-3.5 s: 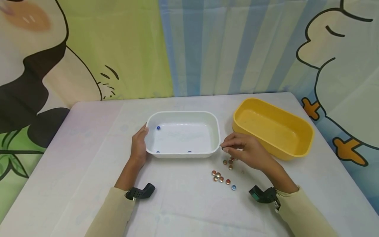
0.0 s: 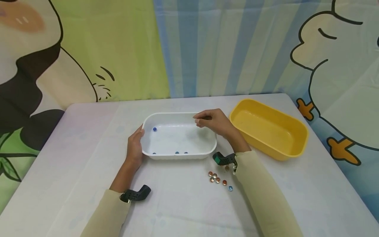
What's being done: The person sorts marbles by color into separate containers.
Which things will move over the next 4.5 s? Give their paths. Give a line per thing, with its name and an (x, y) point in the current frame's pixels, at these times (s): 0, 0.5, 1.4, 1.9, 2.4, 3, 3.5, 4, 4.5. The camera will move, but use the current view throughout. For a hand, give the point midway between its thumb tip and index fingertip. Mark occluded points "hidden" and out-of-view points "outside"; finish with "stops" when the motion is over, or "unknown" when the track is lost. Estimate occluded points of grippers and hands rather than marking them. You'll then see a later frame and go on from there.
right hand: (194, 120) (193, 125) (203, 137) (212, 148) (221, 161) (227, 182) (232, 187) (230, 190) (227, 192)

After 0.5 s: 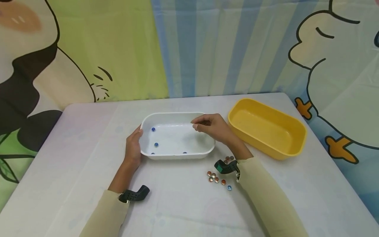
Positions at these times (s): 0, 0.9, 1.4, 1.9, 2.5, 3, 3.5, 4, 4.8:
right hand: (192, 125) (202, 137) (210, 148) (219, 161) (226, 181) (231, 187) (229, 190) (226, 192) (228, 188)

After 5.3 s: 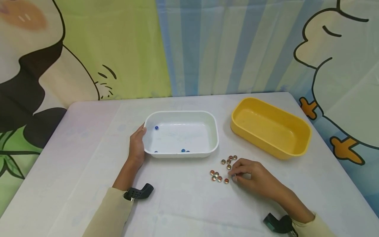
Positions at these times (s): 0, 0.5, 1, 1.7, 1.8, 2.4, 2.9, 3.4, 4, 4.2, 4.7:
light blue glass marble: (231, 176) (233, 163) (231, 149) (224, 137) (223, 135) (215, 126) (211, 120) (206, 117) (201, 113) (201, 112) (186, 119)
right hand: (231, 178) (232, 165) (232, 151) (224, 138) (222, 136) (215, 126) (211, 120) (206, 117) (202, 113) stops

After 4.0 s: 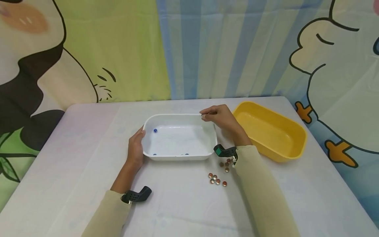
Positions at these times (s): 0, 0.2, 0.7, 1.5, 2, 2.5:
light blue glass marble: (202, 115) (202, 115) (186, 122) (158, 136) stops
right hand: (201, 116) (199, 114) (199, 114) (206, 116) (229, 116) (269, 124)

